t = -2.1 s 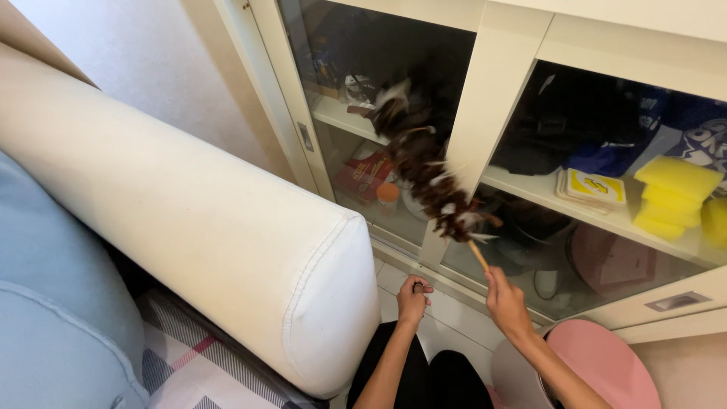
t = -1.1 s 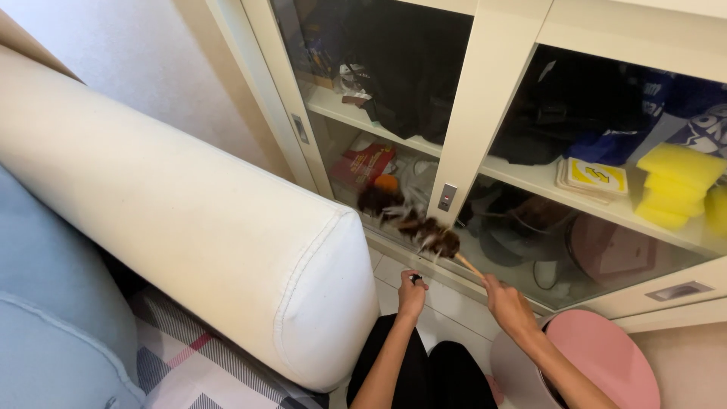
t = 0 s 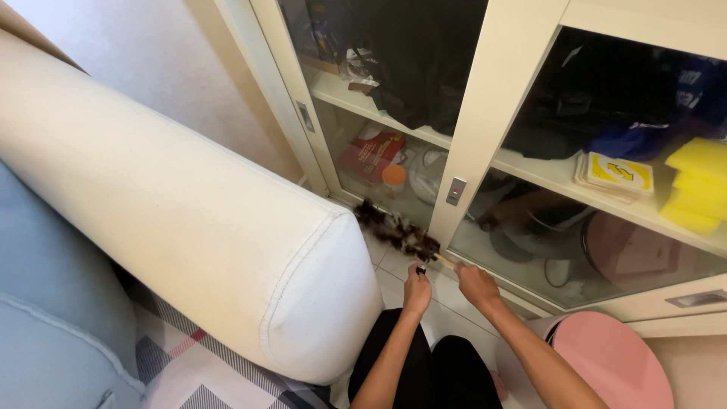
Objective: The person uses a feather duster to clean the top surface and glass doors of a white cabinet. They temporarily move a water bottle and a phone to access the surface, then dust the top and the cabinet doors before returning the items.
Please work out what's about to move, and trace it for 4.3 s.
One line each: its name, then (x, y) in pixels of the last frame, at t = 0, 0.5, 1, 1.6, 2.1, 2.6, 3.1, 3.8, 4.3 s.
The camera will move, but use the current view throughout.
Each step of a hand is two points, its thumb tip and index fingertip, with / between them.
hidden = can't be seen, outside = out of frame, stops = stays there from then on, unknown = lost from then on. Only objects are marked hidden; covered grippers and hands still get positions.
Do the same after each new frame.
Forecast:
brown feather duster: (400, 232) (378, 220) (374, 152) (404, 235) (413, 225) (402, 254) (403, 258) stops
small black key: (421, 270) (422, 271) (423, 271) (424, 275) (425, 274) (445, 211) (449, 207) (453, 207) (455, 206)
left hand: (420, 272)/(419, 262) (421, 274)/(424, 264) (423, 275)/(422, 265) (432, 275)/(428, 273) (433, 270)/(428, 278) (450, 210)/(445, 213) (452, 209)/(445, 210) (457, 211)/(446, 212) (459, 210)/(447, 209)
right hand: (457, 267)/(461, 267) (429, 254)/(431, 254) (446, 232)/(448, 229) (464, 262)/(466, 264) (476, 273)/(479, 271) (467, 305)/(470, 308) (471, 312)/(473, 315) (486, 326)/(487, 328) (483, 330)/(484, 330)

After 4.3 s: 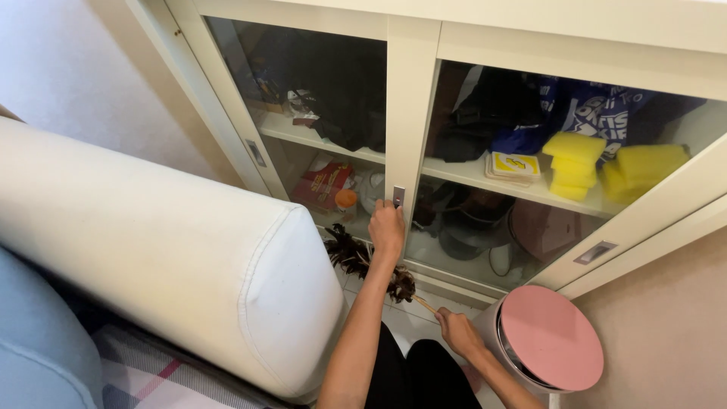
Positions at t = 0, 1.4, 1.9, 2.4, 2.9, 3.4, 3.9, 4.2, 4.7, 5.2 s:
brown feather duster: (363, 261) (157, 37) outside outside (70, 8) (142, 73) (184, 124) (225, 132) (215, 59) outside
small black key: (396, 204) hidden hidden hidden (357, 194) stops
left hand: (401, 208)/(391, 209) (165, 120)/(153, 125) (164, 101)/(199, 103) (104, 106)/(129, 120) (123, 112)/(137, 122) (186, 159)/(190, 159) (237, 197)/(235, 203) (239, 202)/(235, 204) (238, 141)/(222, 144) outside/(310, 16)
right hand: (437, 313)/(438, 315) (287, 107)/(263, 78) (136, 33)/(130, 7) outside outside outside outside outside outside outside

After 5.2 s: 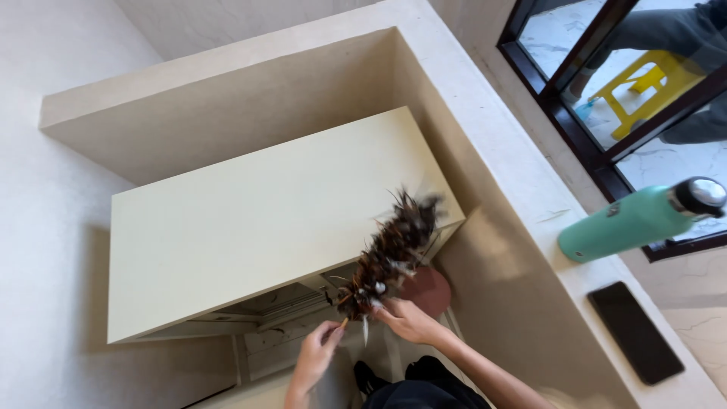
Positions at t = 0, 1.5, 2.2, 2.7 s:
brown feather duster: (389, 256) (413, 151) (404, 142) (404, 142)
teal water bottle: (636, 222) (387, 144) (335, 153) (331, 146)
left hand: (341, 331)/(344, 332) (402, 108)/(376, 91) (340, 122)/(321, 113) (381, 137)/(368, 127)
right hand: (377, 309)/(382, 312) (427, 193)/(430, 190) (459, 222)/(469, 199) (613, 346)/(671, 315)

